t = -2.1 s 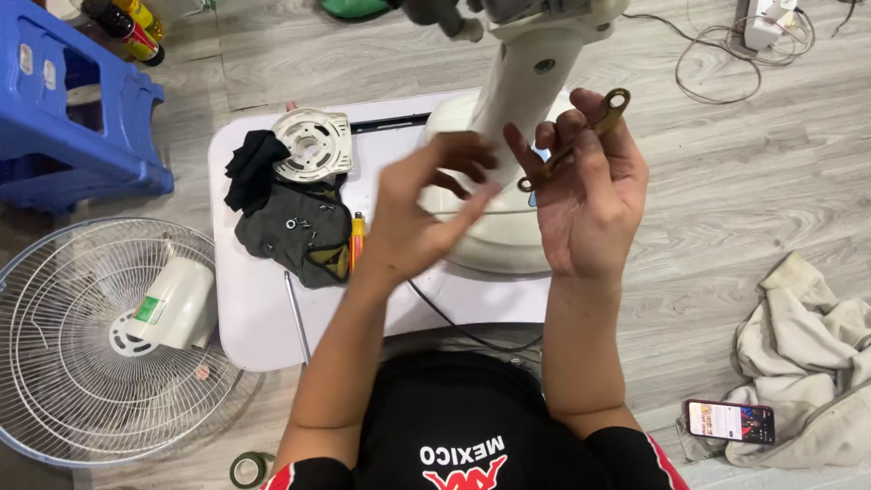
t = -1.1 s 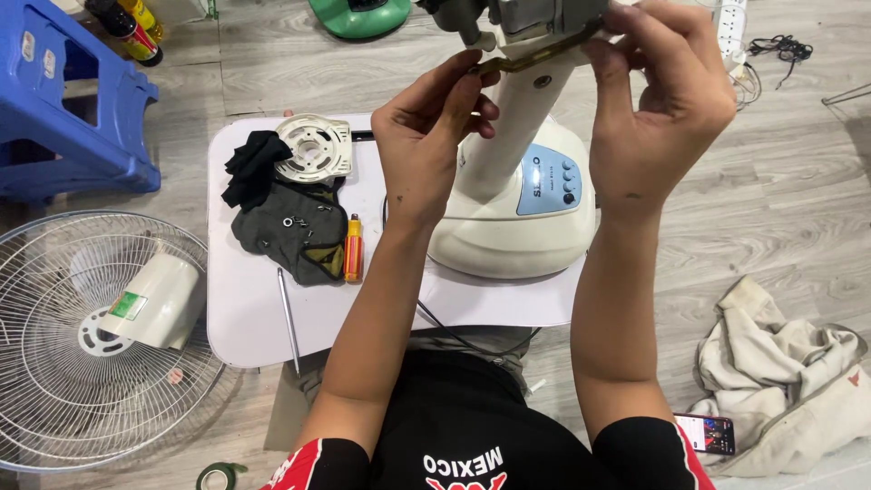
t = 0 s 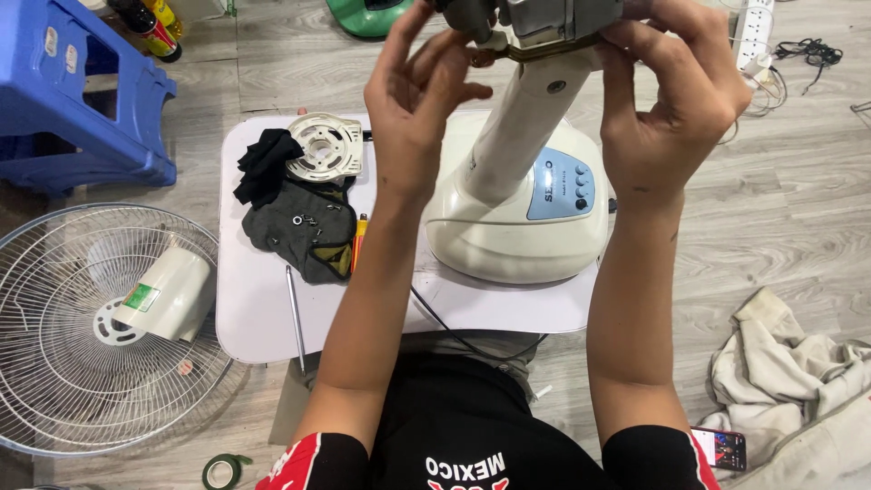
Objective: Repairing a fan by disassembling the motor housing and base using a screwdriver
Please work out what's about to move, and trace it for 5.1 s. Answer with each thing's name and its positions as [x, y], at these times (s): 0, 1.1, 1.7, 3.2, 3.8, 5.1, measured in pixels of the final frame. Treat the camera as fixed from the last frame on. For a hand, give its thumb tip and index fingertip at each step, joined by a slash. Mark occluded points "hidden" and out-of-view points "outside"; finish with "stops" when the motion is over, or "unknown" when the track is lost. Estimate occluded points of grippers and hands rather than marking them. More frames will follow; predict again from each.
brass link arm: [542, 50] [598, 36] [599, 56] [646, 60] [653, 130] [655, 54]
white fan stand with motor: [514, 140] [538, 140] [544, 146] [546, 151] [552, 149] [547, 144]
left hand: [461, 60]/outside outside outside [575, 79]/outside [586, 67]/outside [527, 71]/outside
right hand: [597, 31]/[603, 30] [631, 50]/[647, 37] [644, 58]/[653, 45] [705, 71]/[693, 46] [695, 117]/[714, 99] [658, 60]/[698, 52]

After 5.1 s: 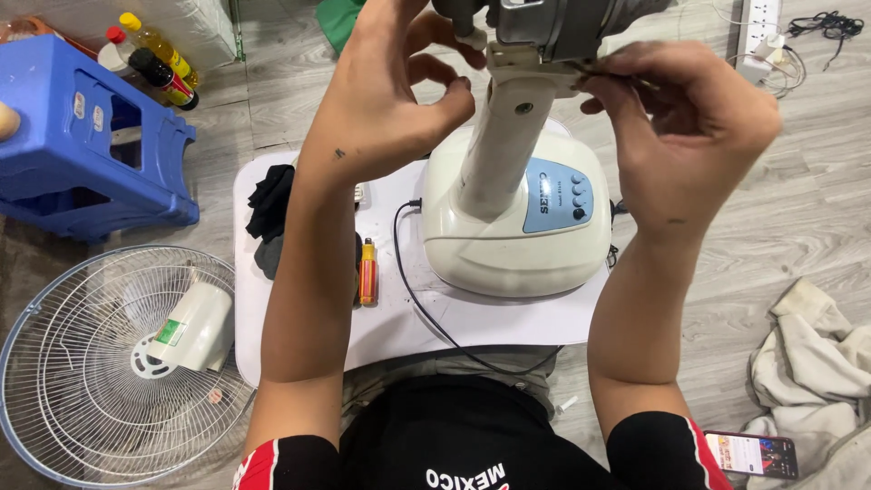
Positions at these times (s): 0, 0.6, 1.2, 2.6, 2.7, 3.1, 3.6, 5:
brass link arm: [578, 65] [534, 64] [534, 63] [550, 74] [550, 74] [550, 74] [550, 70] hidden
left hand: [462, 95]/outside [486, 87]/outside [481, 76]/outside [490, 82]/[471, 0] [483, 86]/outside [494, 88]/outside [501, 79]/outside [510, 33]/[503, 8]
right hand: [584, 70]/[615, 60] [557, 76]/[578, 73] [579, 59]/[594, 62] [605, 63]/[613, 73] [597, 64]/[604, 80] [612, 60]/[612, 78] [593, 77]/[616, 59] [567, 82]/[623, 59]

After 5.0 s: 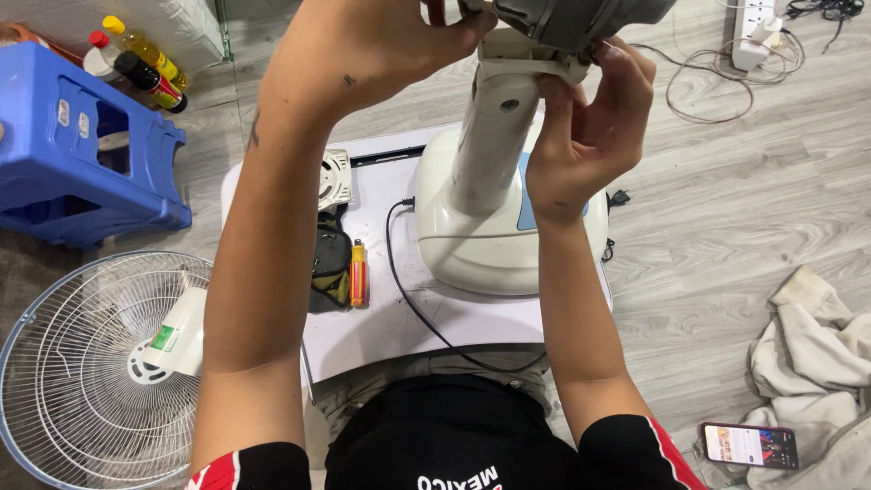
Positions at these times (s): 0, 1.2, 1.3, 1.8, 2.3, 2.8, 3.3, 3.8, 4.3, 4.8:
brass link arm: hidden [545, 82] [526, 69] [510, 53] [503, 47] [493, 43] [491, 45] [489, 47] [491, 46] hidden
left hand: [485, 24]/outside [436, 52]/outside [434, 62]/[466, 4] [432, 73]/outside [451, 32]/[464, 24] [463, 17]/[460, 14] [463, 31]/[445, 58] [454, 42]/[446, 53] [457, 35]/[452, 29] [445, 42]/[449, 27]
right hand: [547, 72]/[600, 46] [605, 70]/[637, 69] [592, 60]/[605, 49] [551, 56]/[564, 51] [535, 63]/[569, 47] [516, 61]/[578, 22] [516, 65]/[572, 39] [513, 64]/[565, 47] [512, 67]/[569, 66] [522, 60]/[579, 67]

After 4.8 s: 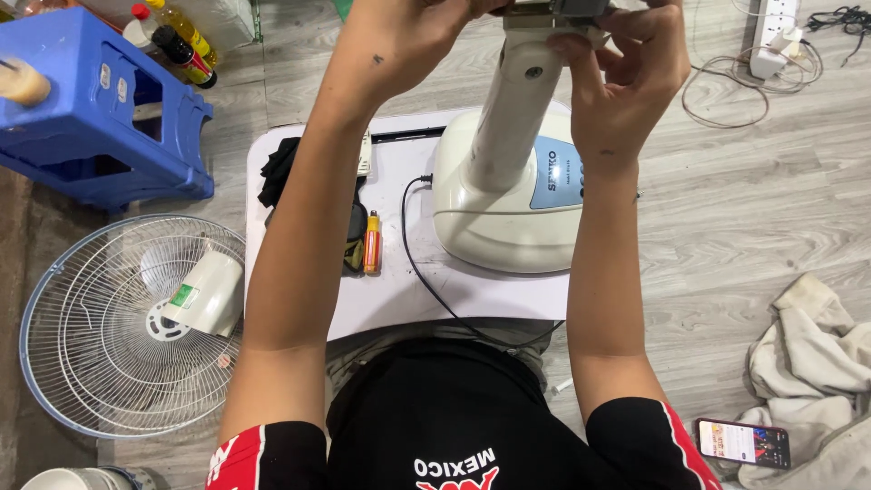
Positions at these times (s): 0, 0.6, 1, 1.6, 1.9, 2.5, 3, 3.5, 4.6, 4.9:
white fan stand with motor: [509, 128] [511, 133] [516, 129] [513, 126] [512, 120] [508, 108] [499, 108] [497, 119] [498, 114] [498, 112]
left hand: [483, 4]/outside outside outside [498, 8]/outside [487, 1]/[501, 7] [483, 1]/outside [475, 19]/[476, 48] [447, 15]/[476, 4] [451, 0]/outside [461, 33]/outside
right hand: [554, 28]/[610, 35] [554, 34]/[620, 41] [569, 31]/[630, 38] [564, 38]/[630, 30] [599, 24]/[627, 9] [595, 68]/[625, 52] [514, 199]/[541, 163] [515, 81]/[650, 38] [603, 47]/outside [547, 21]/outside

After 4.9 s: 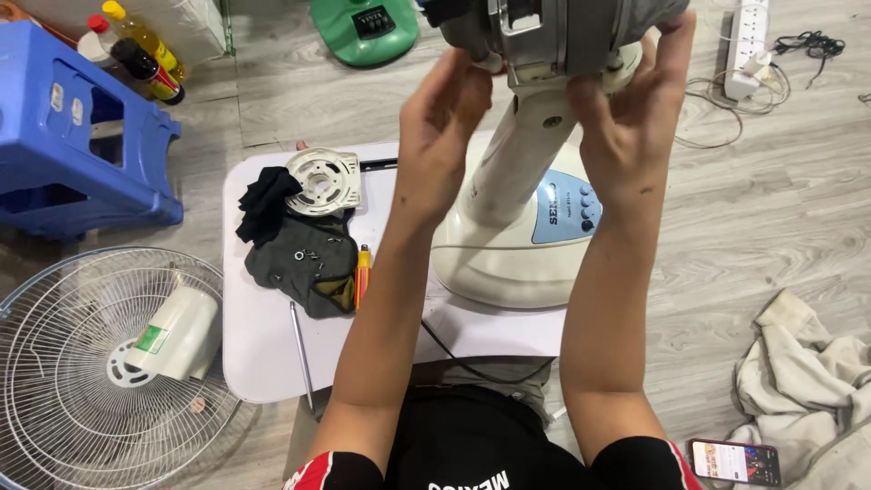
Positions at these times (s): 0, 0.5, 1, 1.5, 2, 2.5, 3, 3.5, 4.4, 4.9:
white fan stand with motor: [514, 169] [520, 174] [511, 227] [542, 195] [561, 195] [541, 189] [510, 226] stops
white motor housing with green label: [174, 333] [174, 333] [174, 333] [174, 333] [174, 333] [174, 333] [174, 333] [174, 333] [174, 333] [155, 373]
left hand: [482, 92]/[485, 45] [267, 284]/[280, 282] [419, 368]/[417, 366] [449, 398]/[455, 375] [469, 392]/[485, 381] [468, 400]/[481, 381] [423, 389]/[438, 379] [428, 391]/[436, 383] [181, 428]/[180, 420] [166, 344]/[152, 349]
right hand: [566, 81]/outside [490, 213]/[502, 160] [488, 254]/[494, 240] [477, 228]/[492, 165] [470, 204]/[499, 151] [475, 213]/[509, 175] [474, 378]/[458, 370] [455, 389]/[440, 376] [580, 271]/[579, 282] [564, 264]/[562, 272]

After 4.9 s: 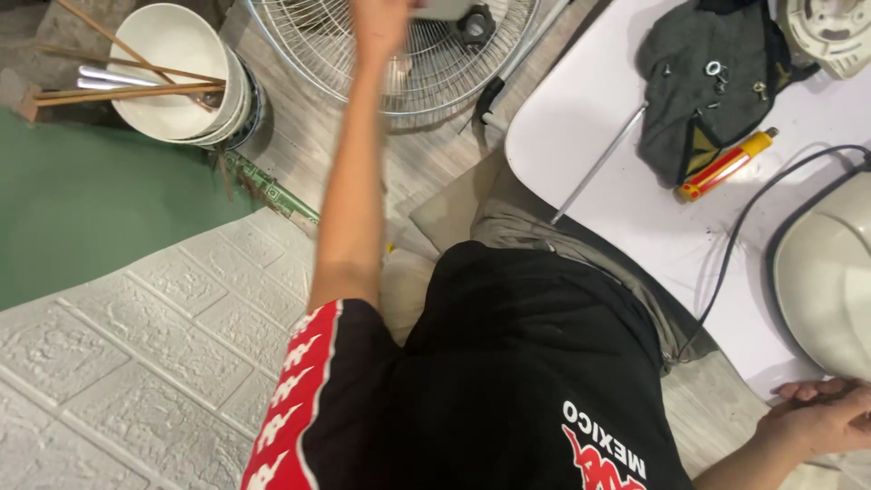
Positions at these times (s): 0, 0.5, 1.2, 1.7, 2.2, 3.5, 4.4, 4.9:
brass link arm: hidden hidden [698, 221] [713, 263] [709, 266] [610, 311] [836, 115] hidden
grey cloth with yellow lining: [708, 82] [708, 82] [691, 127] [694, 134] [786, 159] [685, 121] [681, 148] [681, 148]
black cloth: [671, 26] [671, 26] [671, 26] [671, 26] [671, 26] [671, 26] outside [751, 74]
round white vented motor cover: [833, 27] [833, 27] [833, 27] [833, 27] [833, 27] [833, 27] [807, 78] outside
white motor housing with green label: [442, 5] [454, 13] [470, 23] stops
yellow and red screwdriver handle: [725, 166] [725, 166] [705, 196] [723, 229] [720, 229] [703, 225] stops
left hand: outside outside [660, 93]/[661, 50] [696, 92]/[695, 79] [817, 147]/[834, 127] [645, 47]/[663, 27] outside [756, 63]/[783, 21]
right hand: [865, 388]/[848, 389] outside/[848, 391] [664, 210]/[716, 178] [693, 245]/[728, 223] [700, 248]/[720, 225] [618, 292]/[622, 268] [815, 110]/[832, 98] outside

